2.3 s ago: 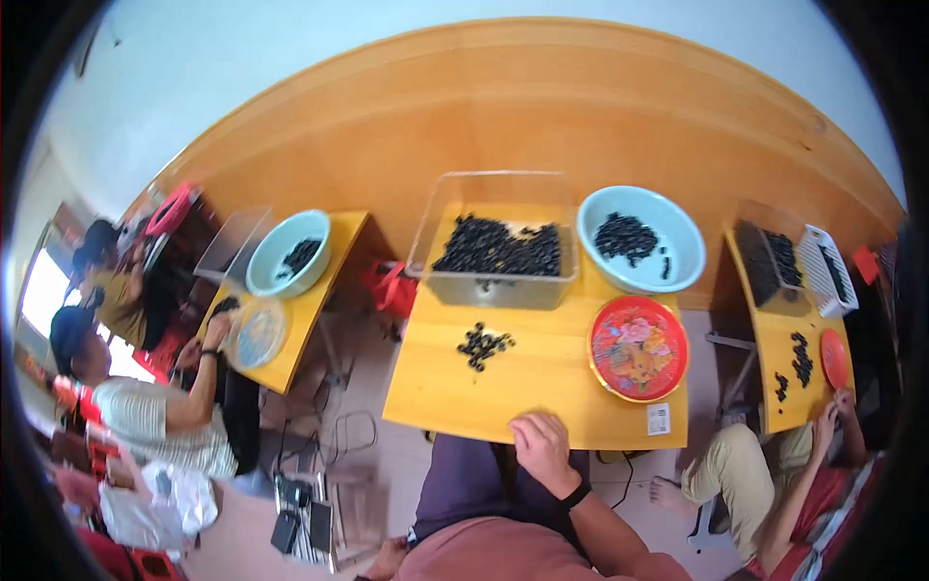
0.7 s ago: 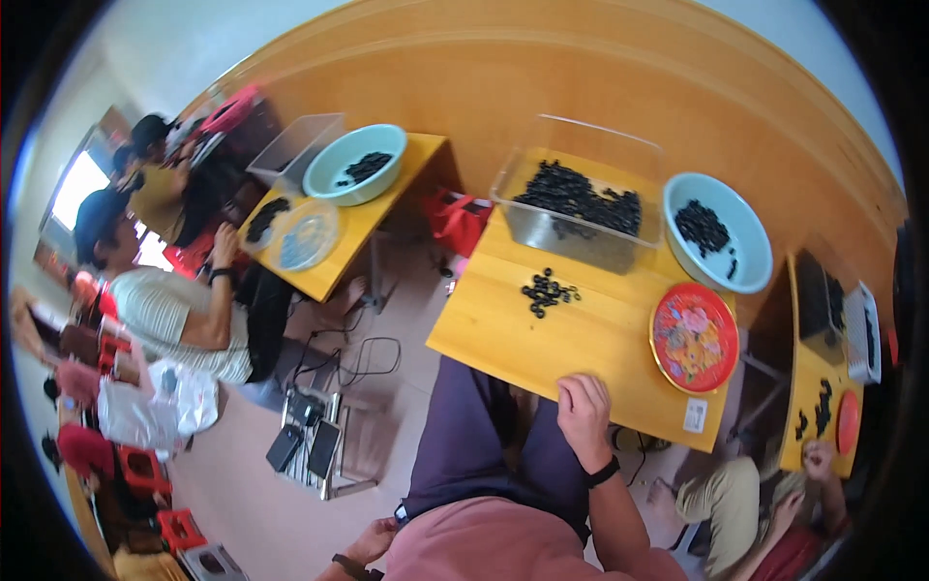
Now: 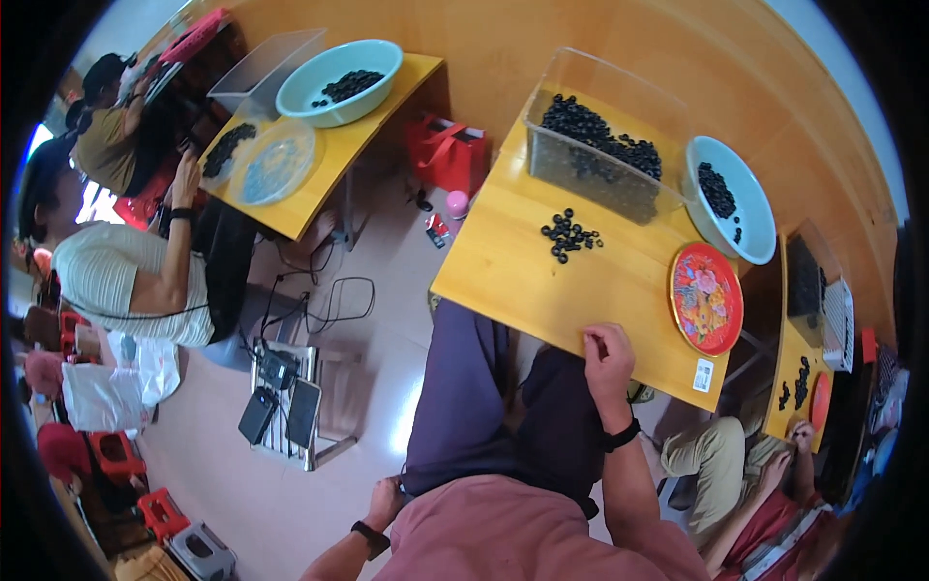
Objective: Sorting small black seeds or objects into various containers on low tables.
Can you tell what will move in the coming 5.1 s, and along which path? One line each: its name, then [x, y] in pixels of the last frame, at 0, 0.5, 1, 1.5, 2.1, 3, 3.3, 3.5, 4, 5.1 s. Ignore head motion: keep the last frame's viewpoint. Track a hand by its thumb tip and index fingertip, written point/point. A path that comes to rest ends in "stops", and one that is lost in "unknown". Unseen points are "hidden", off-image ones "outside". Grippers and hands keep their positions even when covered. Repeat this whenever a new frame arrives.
small black plastic wheel: hidden hidden hidden [543, 286] [567, 306] [578, 300] [582, 298] [584, 297] [579, 313] [592, 309]
left hand: [410, 490]/[407, 486] [374, 424]/[373, 418] [517, 293]/[517, 281] [529, 286]/[530, 274] [564, 310]/[567, 299] [563, 310]/[562, 297] [566, 308]/[568, 297] [576, 304]/[576, 295] [578, 318]/[575, 312] [592, 314]/[589, 305]
right hand: [589, 337]/[589, 334] [593, 330]/[593, 328] [568, 266]/[577, 256] [552, 291]/[556, 283] [579, 312]/[579, 305] [573, 303]/[578, 300] [576, 303]/[581, 300] [595, 308]/[598, 304] [719, 333]/[717, 330] [615, 319]/[616, 315]

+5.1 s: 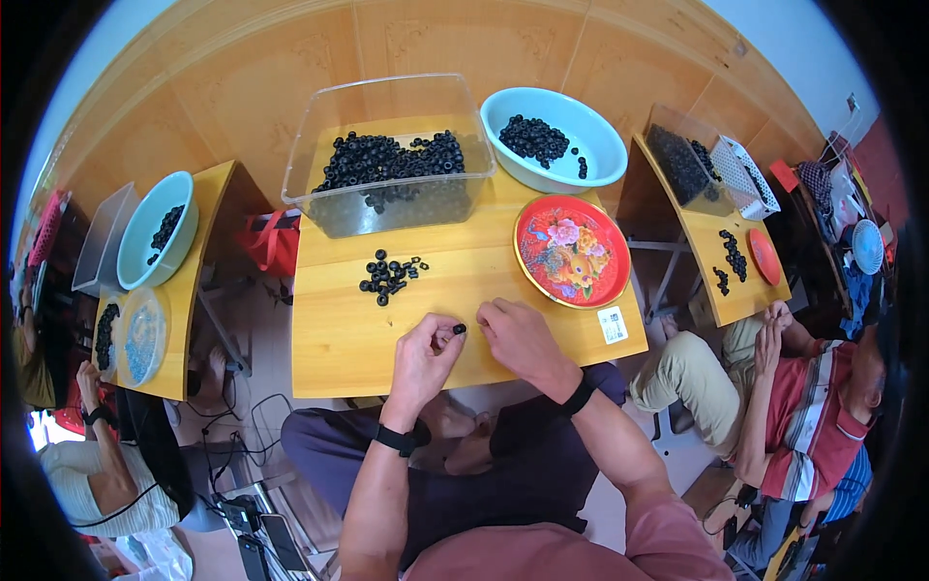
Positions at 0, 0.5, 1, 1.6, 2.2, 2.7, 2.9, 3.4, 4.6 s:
tiny black plastic insert: [424, 266] [424, 266] [424, 266] [424, 266] [424, 266] [424, 266] [424, 266] [424, 266] [467, 309]
right hand: [488, 326]/[487, 321] [492, 329]/[492, 316] [488, 331]/[489, 321] [483, 333]/[485, 328] [484, 334]/[480, 326] [478, 331]/[479, 325] [472, 328]/[476, 322] [451, 262]/[450, 254] [477, 309]/[473, 303]

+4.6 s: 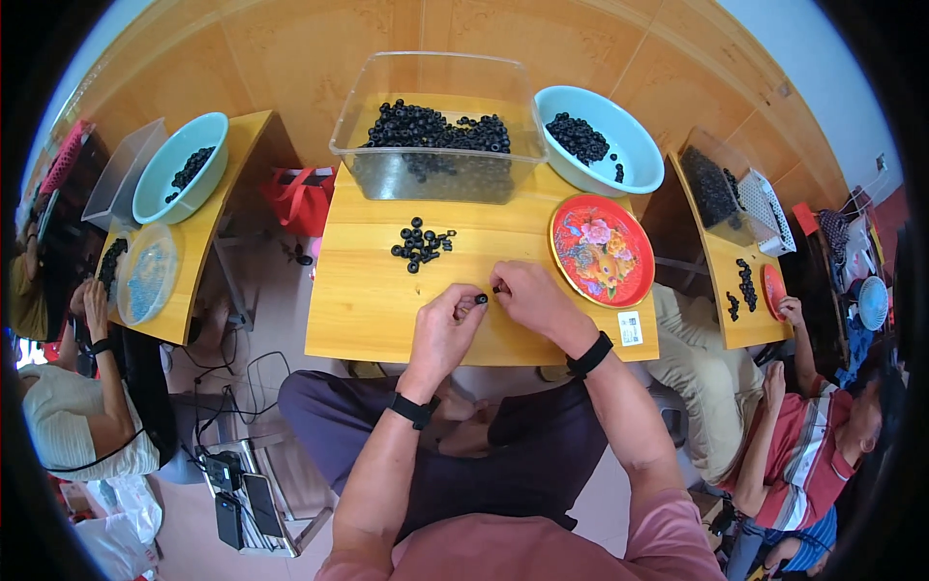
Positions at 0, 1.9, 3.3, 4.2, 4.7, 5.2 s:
left hand: [484, 305]/[477, 294] [485, 311]/[480, 306] [504, 338]/[490, 328] [516, 330]/[507, 321] [493, 320]/[485, 315] [489, 306]/[483, 303]
right hand: [503, 292]/[500, 286] [496, 303]/[495, 301] [494, 324]/[497, 324] [652, 476]/[661, 477] outside [442, 234]/[429, 235]

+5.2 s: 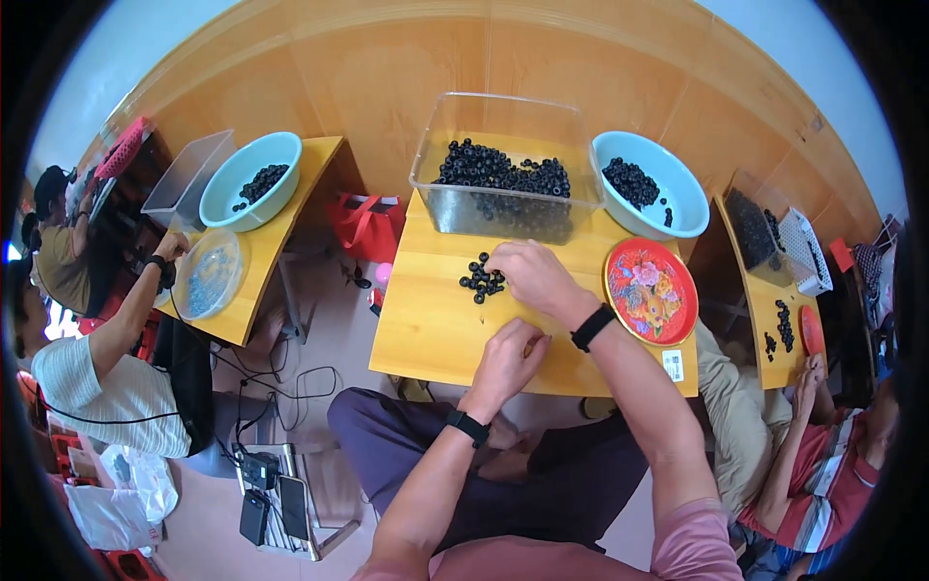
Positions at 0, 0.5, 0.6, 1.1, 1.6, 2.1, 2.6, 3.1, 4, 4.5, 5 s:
small black plastic wheel: hidden [506, 267] [512, 281] [531, 322] [533, 330] [534, 338] [537, 337] [540, 338] [544, 343] [538, 334] [534, 327]
tiny black plastic insert: hidden hidden hidden [523, 270] [523, 270] [523, 270] [523, 270] [523, 270] [523, 270] [523, 270] [533, 289]
left hand: [544, 338]/[539, 335] [539, 332]/[535, 319] [530, 327]/[523, 303] [530, 329]/[526, 315] [534, 339]/[530, 325] [537, 344]/[530, 331] [538, 344]/[535, 332] [541, 345]/[537, 333] [546, 349]/[544, 335] [544, 340]/[540, 328] [535, 333]/[530, 322]
right hand: [505, 269]/[493, 268] [513, 270]/[505, 268] [519, 281]/[515, 276] [540, 317]/[536, 314] [535, 331]/[535, 325] [633, 311]/[629, 304] [642, 324]/[643, 318] [579, 343]/[582, 340] [557, 344]/[555, 336] [551, 333]/[550, 328] [537, 275]/[533, 274]

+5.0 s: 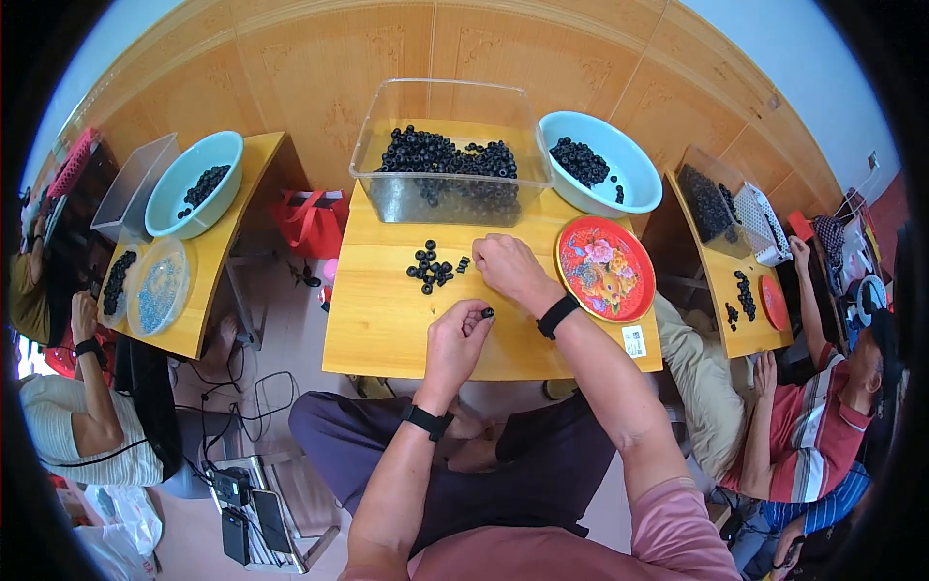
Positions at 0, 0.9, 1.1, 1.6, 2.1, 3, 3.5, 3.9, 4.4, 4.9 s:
small black plastic wheel: [488, 312] [488, 315] [491, 317] [494, 319] [491, 316] [495, 323] [497, 336] hidden hidden hidden
tiny black plastic insert: [485, 274] [505, 307] [504, 312] [500, 316] hidden hidden hidden hidden hidden hidden
left hand: [489, 319]/[483, 308] [491, 321]/[485, 311] [492, 324]/[487, 313] [494, 326]/[488, 313] [494, 323]/[488, 316] [504, 336]/[491, 315] [512, 342]/[497, 328] [512, 344]/[501, 338] [514, 346]/[499, 327] [503, 340]/[492, 347]
right hand: [488, 259]/[483, 259] [508, 310]/[505, 305] [509, 314]/[506, 306] [508, 318]/[504, 309] [504, 311]/[500, 311] [504, 323]/[504, 321] [504, 332]/[506, 331] [507, 333]/[510, 332] [593, 250]/[586, 238] [474, 270]/[462, 265]

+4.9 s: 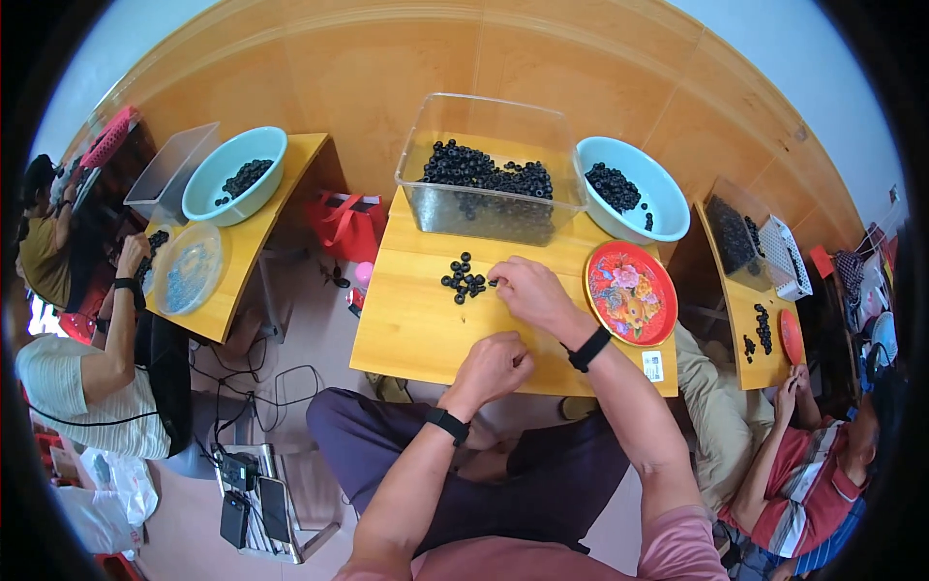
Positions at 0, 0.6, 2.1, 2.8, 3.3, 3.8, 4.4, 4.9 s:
small black plastic wheel: [492, 282] [508, 295] [515, 334] [514, 334] [519, 334] [527, 346] stops
left hand: [527, 355]/[515, 361] [508, 322]/[501, 310] [518, 340]/[512, 330] [516, 340]/[511, 331] [521, 340]/[516, 330] [526, 353]/[525, 340] stops
right hand: [504, 285]/[494, 280] [520, 298]/[518, 292] [618, 311]/[610, 305] [604, 312]/[601, 310] [566, 341]/[565, 331] [563, 341]/[564, 334] [553, 346]/[552, 339] [536, 346]/[539, 344]

